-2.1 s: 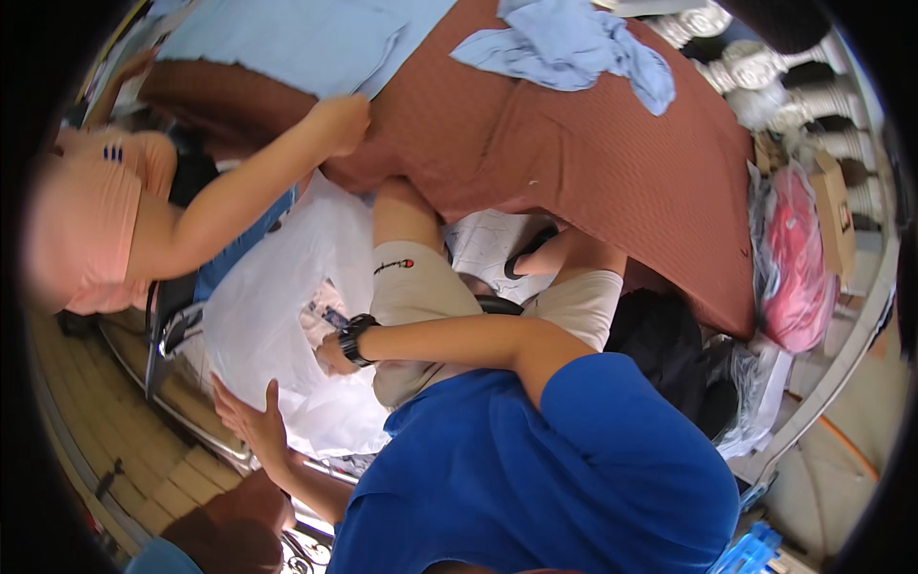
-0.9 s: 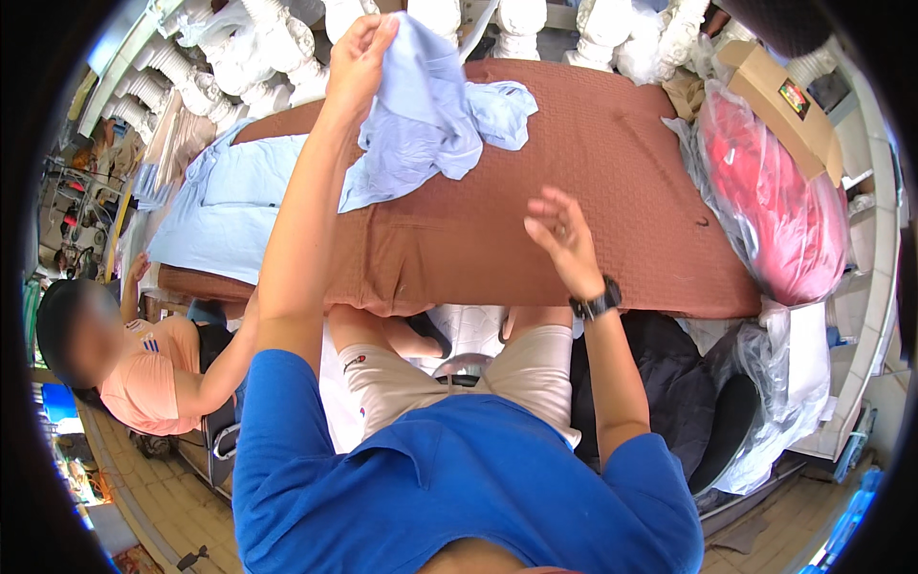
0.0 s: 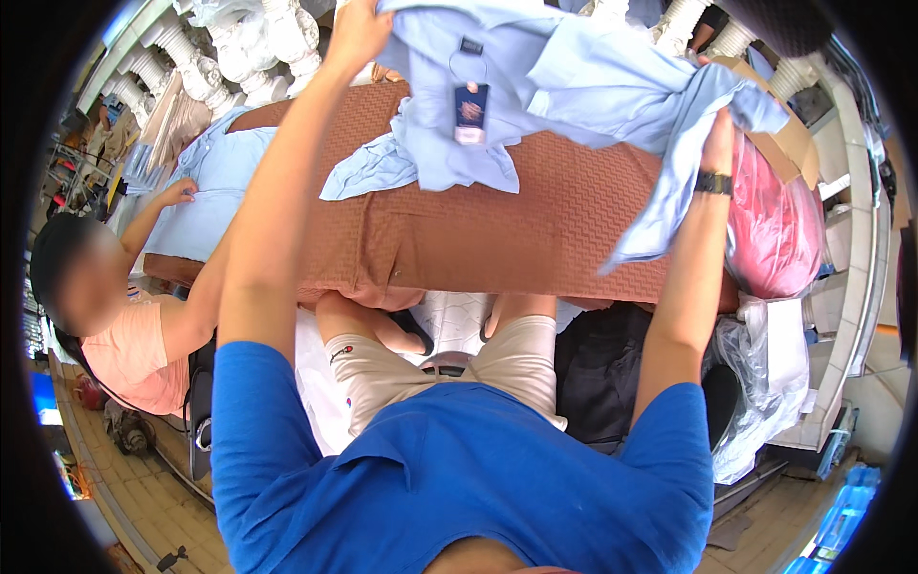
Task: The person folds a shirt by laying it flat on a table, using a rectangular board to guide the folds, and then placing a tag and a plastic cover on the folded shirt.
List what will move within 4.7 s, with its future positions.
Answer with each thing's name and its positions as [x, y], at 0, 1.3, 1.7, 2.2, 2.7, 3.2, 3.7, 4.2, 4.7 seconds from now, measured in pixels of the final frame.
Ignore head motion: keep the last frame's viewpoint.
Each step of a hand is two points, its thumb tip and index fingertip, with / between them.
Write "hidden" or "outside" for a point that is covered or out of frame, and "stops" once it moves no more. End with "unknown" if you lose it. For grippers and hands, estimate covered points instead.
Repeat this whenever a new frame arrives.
light blue shirt with hang tags: [624, 98] [738, 232] [710, 194] [654, 125] [516, 192] [494, 188] [497, 189] [493, 177] [480, 147]
second light blue shirt, crumpled: [445, 100] [386, 16] [389, 74] [382, 88] stops
left hand: [408, 15]/outside [342, 2]/outside [467, 94]/[453, 65] [553, 38]/[548, 27] [490, 162]/[497, 141] [491, 157]/[488, 157] [463, 193]/[476, 184] [483, 127]/[482, 124] [472, 15]/[483, 12]
right hand: [714, 81]/[699, 58] [752, 167]/[741, 154] [746, 157]/[734, 145] [753, 119]/[736, 104] [649, 168]/[633, 171] [527, 193]/[526, 176] [543, 187]/[544, 174] [558, 141]/[561, 139] [533, 28]/[517, 22]

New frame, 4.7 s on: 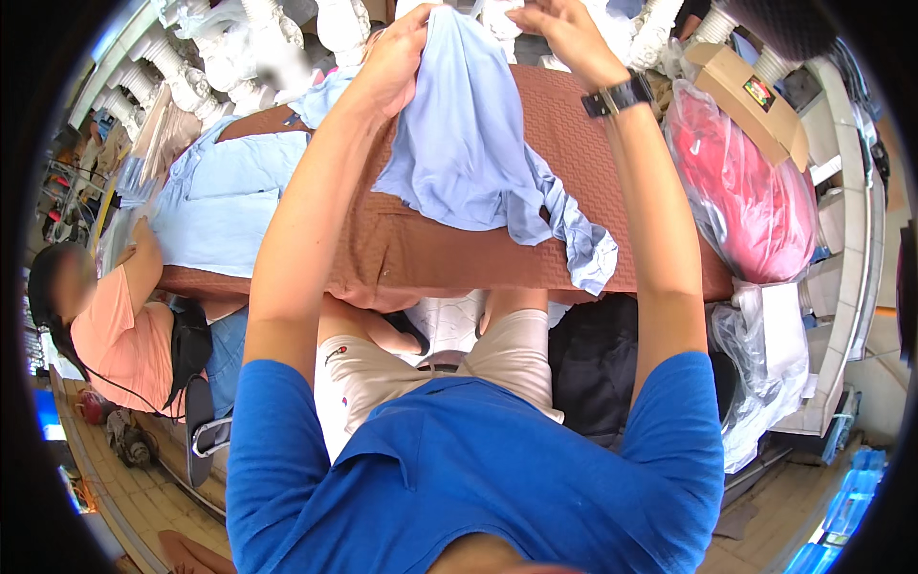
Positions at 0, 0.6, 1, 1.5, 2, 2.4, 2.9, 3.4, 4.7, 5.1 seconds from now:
light blue shirt with hang tags: [462, 143] [412, 116] [392, 135] [411, 149] [512, 139] [528, 125] [443, 120] [394, 110] [483, 217] [499, 218]
left hand: [447, 15]/[458, 11] outside outside [363, 15]/outside [425, 129]/[414, 124] [366, 126]/[370, 106] outside [169, 32]/[177, 9] [623, 307]/[625, 285] [502, 175]/[507, 160]
right hand: [506, 23]/[491, 19] [434, 67]/[429, 53] [396, 116]/[426, 56] [510, 64]/[508, 53] [565, 6]/[559, 1] [676, 50]/[672, 45] [726, 55]/[724, 34] outside [612, 106]/[602, 101] [630, 141]/[638, 134]

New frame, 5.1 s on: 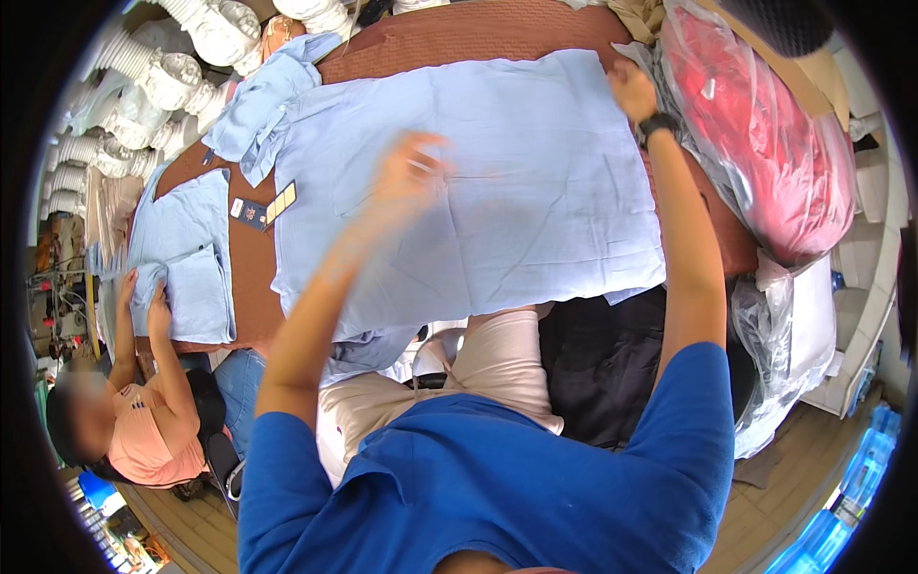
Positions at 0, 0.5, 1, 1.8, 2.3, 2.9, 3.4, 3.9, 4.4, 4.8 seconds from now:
white rectangular cardboard folding board: [810, 309] [810, 309] [810, 309] [810, 309] [810, 309] [810, 309] [810, 309] [810, 309] [816, 299] [571, 272]
clear plastic sleeve: hidden hidden hidden hidden hidden hidden [811, 316] [811, 316] [808, 300] [552, 225]
left hand: [441, 164]/[444, 142] [306, 103]/[295, 94] [257, 176]/[253, 162] [294, 180]/[273, 165] [284, 184]/[270, 170] [293, 132]/[276, 125] [284, 153]/[264, 134] [353, 241]/[339, 209] [358, 283]/[357, 264] [438, 315]/[440, 276]
right hand: [619, 74]/[629, 64] [643, 134]/[650, 130] [527, 140]/[543, 109] [532, 137]/[547, 107] [527, 139]/[544, 108] [571, 60]/[571, 51] [560, 95]/[576, 70] [744, 299]/[776, 285] [805, 332]/[804, 333] [547, 230]/[540, 225]

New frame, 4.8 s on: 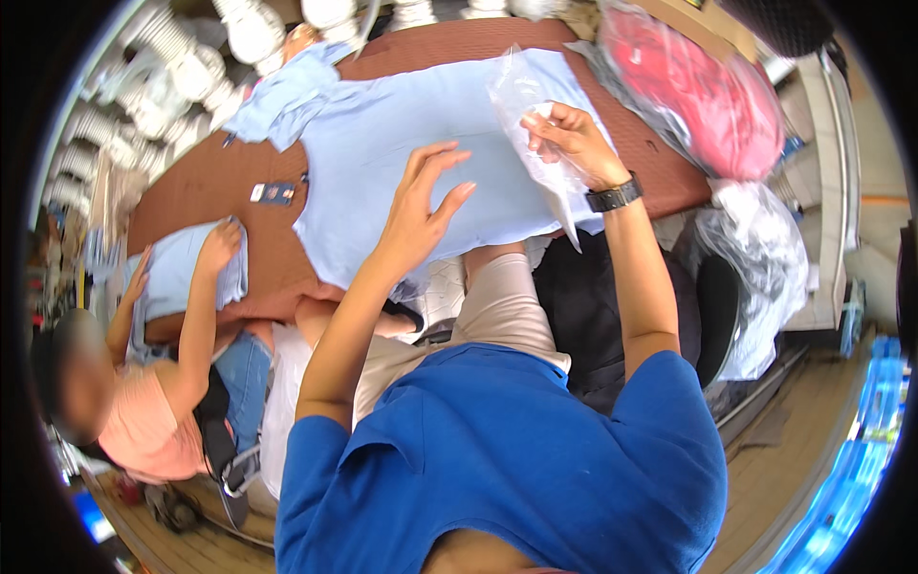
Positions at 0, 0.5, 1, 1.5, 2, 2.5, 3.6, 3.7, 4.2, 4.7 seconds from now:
white rectangular cardboard folding board: [552, 165] [451, 176] [457, 182] stops
clear plastic sleeve: [534, 136] [430, 178] [439, 184] [441, 189] [443, 190] [442, 191] [434, 191] [434, 192] [437, 193] [429, 193]
left hand: [464, 186]/[464, 157] [379, 200]/[352, 181] [374, 150]/[373, 134] [374, 143]/[374, 140] [374, 150]/[376, 144] [370, 155]/[373, 149] [348, 157]/[346, 155] [334, 160]/[334, 150] [354, 192]/[374, 184] [338, 212]/[337, 196]
right hand: [532, 119]/[526, 126] [402, 165]/[390, 164] [405, 168]/[401, 146] [403, 178]/[395, 157] [403, 190]/[393, 165] [398, 196]/[392, 166] [398, 202]/[389, 171] [397, 204]/[390, 171] unknown

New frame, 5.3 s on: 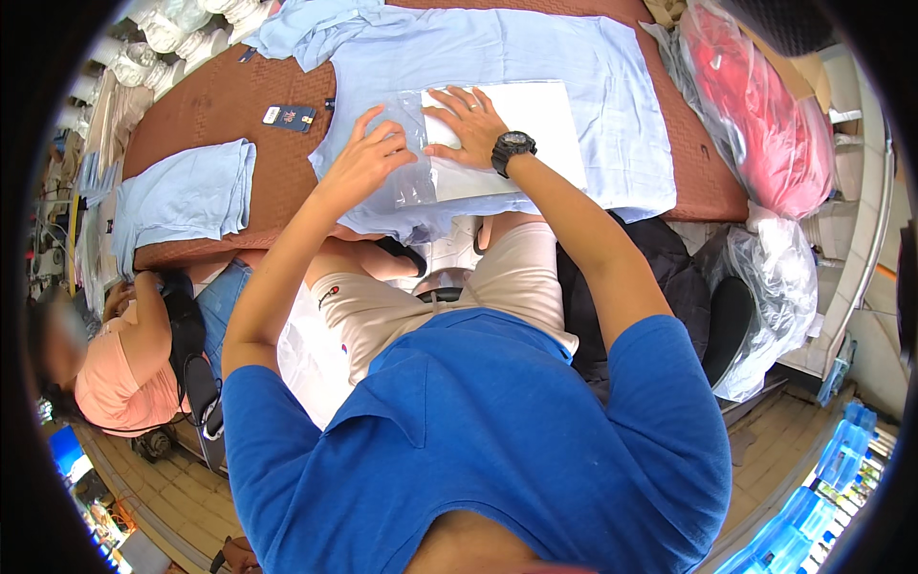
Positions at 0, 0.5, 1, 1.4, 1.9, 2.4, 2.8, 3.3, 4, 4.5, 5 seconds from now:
white rectangular cardboard folding board: [503, 139] [503, 139] [503, 139] [495, 142] [492, 151] [484, 123] [407, 112] [420, 127] [423, 138] [435, 152] [412, 146]
clear plastic sleeve: [476, 143] [470, 145] [462, 145] [468, 143] [477, 154] [524, 123] [751, 159] [789, 282] [805, 277] [757, 281] [757, 281]
left hand: [391, 162]/[408, 158] [345, 187]/[351, 183] [386, 156]/[376, 140] [418, 144]/[411, 133] [424, 142]/[420, 139] [404, 122]/[400, 118] [330, 132]/[328, 128] [339, 142]/[336, 138] [349, 150]/[343, 143] [360, 161]/[353, 158] [345, 166]/[344, 163]
right hand: [429, 152]/[427, 107] [428, 153]/[426, 109] [463, 102]/[473, 68] [562, 124]/[574, 115] [571, 120]/[575, 121] [599, 110]/[597, 115] [811, 221]/[807, 220] [788, 319]/[784, 344] [795, 272]/[801, 295] [794, 256]/[801, 247] [751, 172]/[783, 162]

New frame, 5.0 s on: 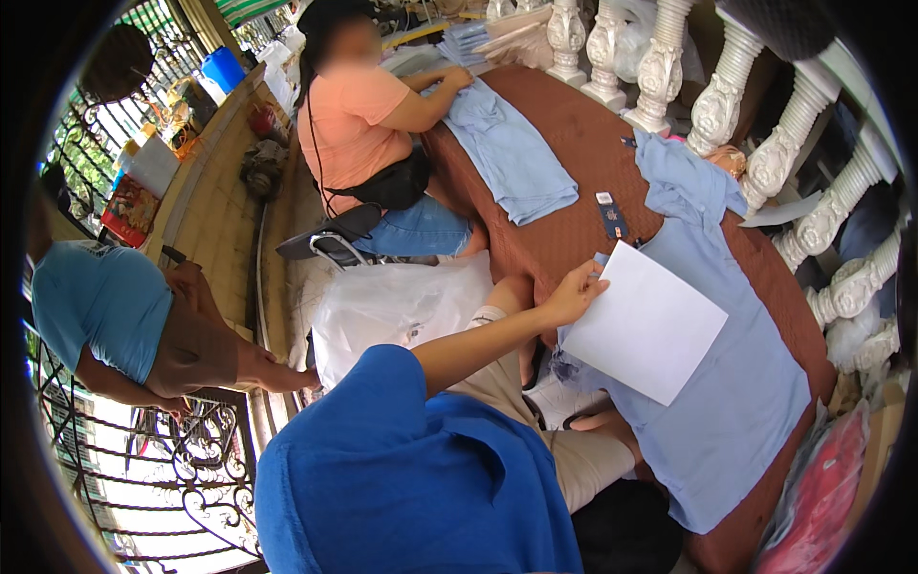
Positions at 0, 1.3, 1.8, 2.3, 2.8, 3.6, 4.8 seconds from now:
white rectangular cardboard folding board: [645, 323] [656, 306] [653, 305] [660, 299] hidden hidden [664, 299]
left hand: [609, 283]/[610, 280] [596, 277]/[602, 264] [597, 272]/[603, 263] [595, 270]/[601, 263] [593, 265]/[600, 257] [592, 269]/[597, 257] [607, 272]/[618, 260]
right hand: [769, 554]/[793, 565] [657, 378]/[665, 352] [613, 318]/[631, 285] [626, 309]/[651, 282] unknown

